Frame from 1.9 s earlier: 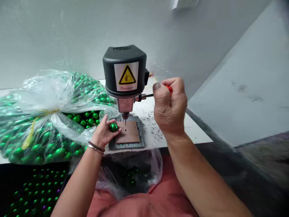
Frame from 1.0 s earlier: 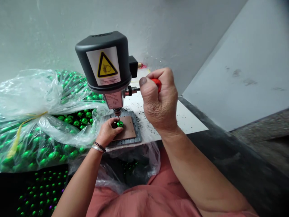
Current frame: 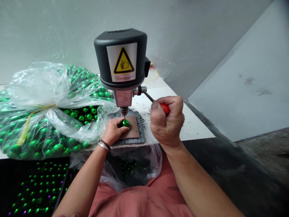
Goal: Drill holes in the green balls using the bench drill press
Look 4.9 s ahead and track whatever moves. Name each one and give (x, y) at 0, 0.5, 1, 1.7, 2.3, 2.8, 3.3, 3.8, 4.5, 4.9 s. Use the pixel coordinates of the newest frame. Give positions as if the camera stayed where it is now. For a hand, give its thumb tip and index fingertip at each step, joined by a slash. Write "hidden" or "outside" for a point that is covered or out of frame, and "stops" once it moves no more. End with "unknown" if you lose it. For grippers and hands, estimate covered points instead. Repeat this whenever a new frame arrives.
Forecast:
drill press lever with red knob: (164, 109) (162, 114) (172, 81) (171, 84) (172, 87) (172, 88) (168, 103) (163, 113) (172, 79) (171, 81)
shiny green ball: (126, 124) (126, 123) (126, 149) hidden hidden hidden hidden hidden hidden hidden
shiny green ball: hidden hidden hidden (96, 110) (124, 121) (128, 122) (128, 123) (127, 123) (134, 184) hidden
shiny green ball: hidden hidden hidden (93, 125) hidden hidden hidden hidden (112, 133) (117, 125)
left hand: (128, 127)/(127, 119) (128, 127)/(128, 120) (110, 119)/(110, 115) (98, 111)/(100, 109) (124, 124)/(122, 120) (126, 126)/(124, 120) (127, 127)/(125, 120) (127, 127)/(126, 121) (108, 113)/(116, 122) (118, 125)/(118, 119)
right hand: (154, 104)/(156, 106) (153, 108)/(153, 107) (158, 72)/(159, 81) (158, 76)/(160, 84) (160, 79)/(159, 84) (160, 80)/(160, 85) (156, 97)/(158, 100) (154, 107)/(154, 108) (159, 68)/(160, 80) (158, 70)/(160, 81)

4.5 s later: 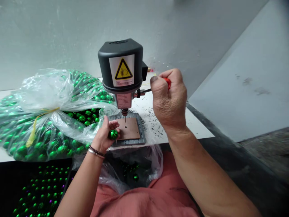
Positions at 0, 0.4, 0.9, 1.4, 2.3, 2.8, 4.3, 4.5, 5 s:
drill press lever with red knob: (166, 84) (166, 85) (167, 87) (167, 88) (158, 118) (167, 79) (166, 88) stops
shiny green ball: (113, 134) (118, 126) (118, 125) (124, 124) (127, 125) (126, 139) hidden hidden hidden
left hand: (110, 115)/(118, 123) (119, 126)/(119, 121) (121, 126)/(119, 119) (126, 126)/(124, 121) (129, 128)/(128, 121) (127, 142)/(126, 130) (120, 126)/(117, 121) (122, 130)/(120, 124) (122, 129)/(121, 124)
right hand: (155, 74)/(157, 84) (154, 76)/(157, 85) (154, 79)/(157, 87) (155, 81)/(156, 87) (150, 114)/(151, 111) (154, 71)/(156, 79) (154, 80)/(156, 87) stops

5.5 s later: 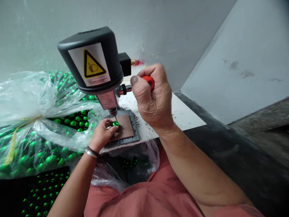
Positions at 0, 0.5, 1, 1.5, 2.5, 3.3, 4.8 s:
drill press lever with red knob: (149, 83) (148, 84) (147, 101) (146, 108) (146, 77) (147, 83) (144, 116)
shiny green ball: (116, 125) (118, 123) (118, 124) (118, 124) (121, 160) hidden hidden
left hand: (118, 126)/(114, 122) (119, 126)/(116, 121) (120, 127)/(119, 121) (120, 127)/(119, 121) (113, 128)/(113, 126) (117, 127)/(115, 120) (121, 128)/(121, 120)
right hand: (132, 77)/(139, 83) (133, 76)/(138, 83) (135, 98)/(139, 100) (136, 106)/(138, 104) (132, 69)/(137, 79) (132, 76)/(137, 82) (137, 113)/(139, 110)

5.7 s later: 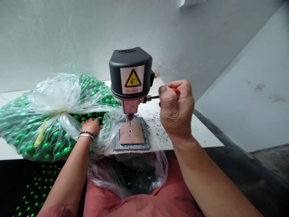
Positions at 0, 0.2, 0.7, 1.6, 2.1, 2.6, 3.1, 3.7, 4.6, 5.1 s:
drill press lever with red knob: (174, 93) (175, 94) (174, 97) (176, 99) (175, 98) (176, 98) (171, 70) (176, 94) (168, 118) (168, 120)
shiny green ball: hidden hidden (99, 113) (125, 129) (127, 128) (129, 128) (129, 127) (130, 129) stops
left hand: (102, 125)/(98, 120) (102, 125)/(105, 122) (100, 115)/(103, 111) (126, 131)/(124, 125) (127, 129)/(127, 124) (129, 129)/(129, 124) (129, 128)/(128, 124) (131, 132)/(129, 124) stops
right hand: (163, 85)/(163, 91) (164, 86)/(164, 92) (164, 90)/(164, 94) (166, 91)/(164, 94) (165, 91)/(164, 95) (167, 90)/(165, 94) (156, 60)/(168, 75) (165, 86)/(165, 94) (158, 114)/(160, 113) (158, 116)/(160, 113)

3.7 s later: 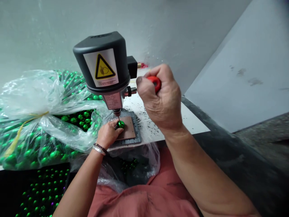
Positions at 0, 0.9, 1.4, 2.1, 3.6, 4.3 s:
drill press lever with red knob: (154, 84) (150, 110) (151, 112) (153, 83) (153, 98) (152, 112)
shiny green ball: (121, 125) (120, 126) (121, 125) (118, 163) hidden hidden
shiny green ball: hidden hidden hidden (110, 128) (121, 125) (120, 125)
left hand: (121, 128)/(119, 120) (121, 129)/(120, 121) (122, 129)/(120, 121) (112, 127)/(111, 124) (123, 129)/(121, 122) (123, 129)/(122, 123)
right hand: (140, 75)/(144, 85) (140, 107)/(142, 106) (141, 109)/(143, 106) (140, 75)/(143, 82) (141, 93)/(146, 96) (141, 108)/(143, 107)

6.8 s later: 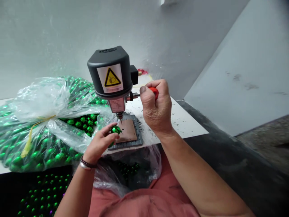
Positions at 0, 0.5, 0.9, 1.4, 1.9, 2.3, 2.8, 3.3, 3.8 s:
drill press lever with red knob: (154, 93) (154, 93) (154, 93) (153, 108) (152, 115) (154, 96) (152, 84) (153, 88) (154, 87)
shiny green ball: (116, 130) (122, 126) (125, 126) (122, 127) (121, 128) (120, 127) (130, 194) hidden hidden
shiny green ball: hidden hidden hidden hidden hidden hidden (110, 133) (117, 128) (121, 126)
left hand: (117, 133)/(116, 123) (121, 130)/(119, 124) (125, 131)/(122, 124) (125, 131)/(123, 124) (125, 132)/(123, 125) (125, 132)/(123, 126) (105, 117)/(113, 126) (120, 130)/(118, 124) (123, 129)/(123, 126)
right hand: (144, 87)/(145, 91) (143, 88)/(146, 91) (144, 88)/(146, 91) (144, 105)/(145, 107) (143, 112)/(144, 111) (144, 95)/(145, 99) (142, 76)/(145, 86) (143, 80)/(146, 88) (143, 78)/(146, 87)

